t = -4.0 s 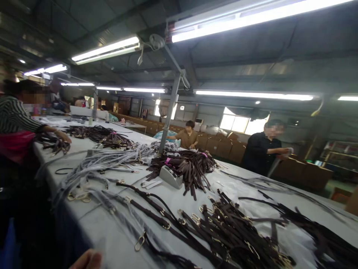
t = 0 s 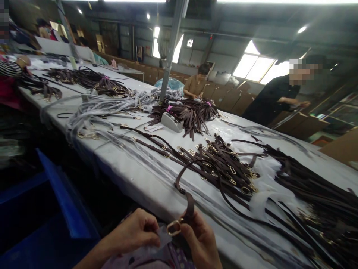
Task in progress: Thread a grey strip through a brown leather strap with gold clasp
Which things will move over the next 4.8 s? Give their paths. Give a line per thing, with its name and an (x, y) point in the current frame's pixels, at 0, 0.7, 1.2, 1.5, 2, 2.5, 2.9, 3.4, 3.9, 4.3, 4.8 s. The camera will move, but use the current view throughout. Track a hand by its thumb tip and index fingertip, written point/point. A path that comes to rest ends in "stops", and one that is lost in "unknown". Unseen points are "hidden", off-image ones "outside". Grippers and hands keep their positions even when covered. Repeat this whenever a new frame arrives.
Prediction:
brown leather strap with gold clasps: (220, 187) (220, 187) (220, 188) (219, 188) (219, 186) (217, 184) (216, 185) (218, 181) (222, 184) (204, 179) (215, 185)
translucent grey sleeve strip: (163, 238) (162, 244) (163, 244) (163, 242) (164, 239) (162, 229) (167, 229) (165, 237) (158, 223) (163, 226) (165, 225)
left hand: (157, 242)/(159, 241) (154, 248)/(157, 245) (156, 247)/(157, 249) (155, 248)/(156, 252) (162, 238)/(164, 244) (164, 221)/(160, 233) (163, 225)/(164, 231) (161, 236)/(163, 238) (162, 214)/(160, 217) (162, 226)/(166, 232) (162, 229)/(156, 236)
right hand: (182, 220)/(179, 218) (181, 222)/(178, 220) (178, 226)/(175, 225) (176, 225)/(174, 227) (175, 222)/(169, 214) (181, 212)/(181, 210) (177, 209)/(177, 210) (181, 201)/(170, 202) (175, 212)/(178, 207) (176, 214)/(174, 208) (183, 215)/(183, 213)

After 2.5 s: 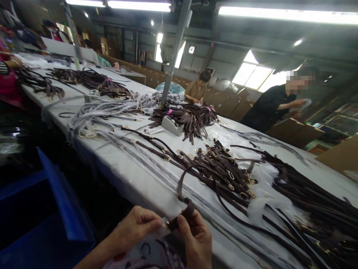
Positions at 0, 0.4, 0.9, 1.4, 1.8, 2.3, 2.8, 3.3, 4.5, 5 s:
brown leather strap with gold clasps: (216, 188) (216, 190) (217, 186) (221, 189) (203, 183) (214, 189) (209, 187) (204, 185) (219, 190) (217, 190)
translucent grey sleeve strip: (161, 232) (166, 232) (164, 240) (157, 226) (162, 229) (164, 228) (163, 232) (162, 241) (164, 245) (163, 232)
left hand: (163, 223)/(158, 236) (163, 228)/(163, 234) (160, 239)/(161, 242) (161, 217)/(159, 220) (162, 228)/(165, 235) (160, 232)/(155, 240) (158, 236)/(158, 239) (153, 254)/(148, 249) (161, 233)/(157, 243) (159, 233)/(158, 233)
right hand: (180, 215)/(180, 213) (177, 212)/(176, 213) (181, 205)/(169, 205) (175, 215)/(177, 210) (176, 217)/(173, 211) (183, 218)/(182, 216) (183, 222)/(180, 221) (183, 221)/(178, 217) (197, 238)/(190, 236) unknown

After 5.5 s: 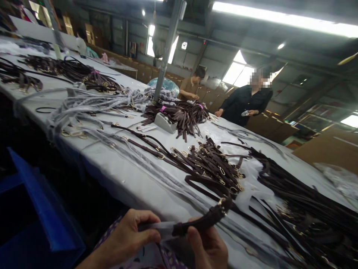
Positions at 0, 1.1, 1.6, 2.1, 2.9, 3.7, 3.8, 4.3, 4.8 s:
brown leather strap with gold clasps: (213, 187) hidden hidden (145, 65) (230, 114) (178, 152) (176, 150) (217, 115) (215, 130)
translucent grey sleeve strip: (162, 230) hidden hidden (27, 49) (110, 124) (129, 163) (130, 167) (140, 172) (151, 176)

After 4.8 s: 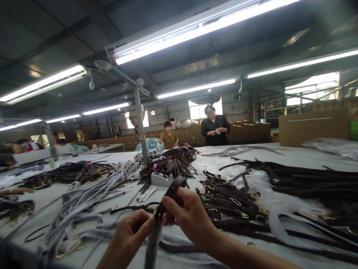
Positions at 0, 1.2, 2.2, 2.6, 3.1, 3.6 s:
brown leather strap with gold clasps: (177, 184) (169, 208) (172, 202) (177, 195) (168, 196) (180, 236)
translucent grey sleeve strip: (152, 249) (161, 247) (171, 259) (179, 268) outside outside
left hand: (155, 218)/(150, 231) (169, 208)/(162, 220) (174, 225)/(168, 238) (160, 213)/(155, 226) (159, 218)/(156, 229) (165, 259)/outside
right hand: (162, 197)/(165, 206) (177, 229)/(175, 235) (173, 215)/(173, 221) (165, 218)/(163, 217) (162, 220)/(161, 220) (192, 191)/(182, 196)

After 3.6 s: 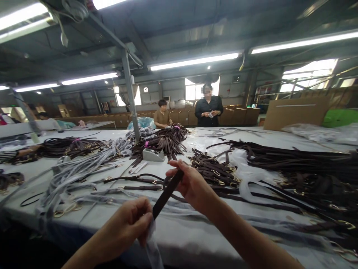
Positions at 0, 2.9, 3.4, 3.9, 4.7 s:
brown leather strap with gold clasps: (167, 194) hidden (46, 44) (95, 102) (75, 130)
translucent grey sleeve strip: (154, 253) (60, 185) (23, 174) (53, 196) (59, 183)
left hand: (152, 211)/(146, 220) (48, 98)/(43, 107) (22, 42)/outside (69, 126)/(62, 130) (72, 125)/(73, 132)

